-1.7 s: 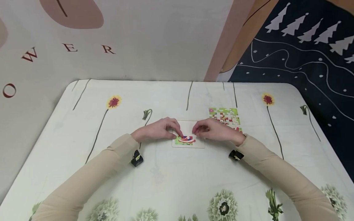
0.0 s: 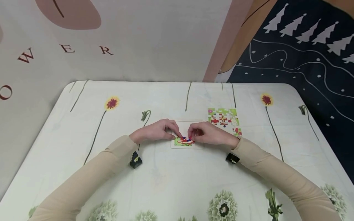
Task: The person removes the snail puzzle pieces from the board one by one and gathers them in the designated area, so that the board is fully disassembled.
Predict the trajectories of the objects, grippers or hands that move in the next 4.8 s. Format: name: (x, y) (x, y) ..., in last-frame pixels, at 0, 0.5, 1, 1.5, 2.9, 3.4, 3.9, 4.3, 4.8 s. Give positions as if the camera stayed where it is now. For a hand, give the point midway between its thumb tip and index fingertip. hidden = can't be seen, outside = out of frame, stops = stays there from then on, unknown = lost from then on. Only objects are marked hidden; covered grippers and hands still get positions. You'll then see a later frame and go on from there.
striped snail puzzle piece: (187, 141) (188, 140) (198, 138) (209, 134) (226, 132) stops
left hand: (173, 138) (173, 139) (173, 139) (173, 139) (173, 138) (173, 138) (173, 138) (173, 135) (172, 129)
right hand: (186, 139) (188, 137) (198, 135) (209, 130) (224, 128) (224, 130) (223, 130) (213, 132) (199, 136)

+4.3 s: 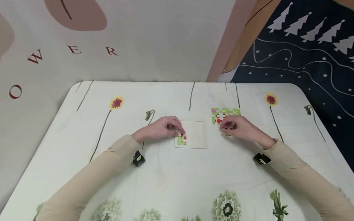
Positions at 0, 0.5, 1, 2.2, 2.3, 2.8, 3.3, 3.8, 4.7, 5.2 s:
green corner puzzle piece: (182, 141) (182, 141) (182, 141) (182, 141) (182, 140) (182, 141) (188, 138) (198, 136) (217, 130) (218, 131)
right hand: (217, 131) (202, 136) (189, 137) (179, 138) (179, 138) (180, 137) (185, 134) (195, 131) (213, 126) (215, 127)

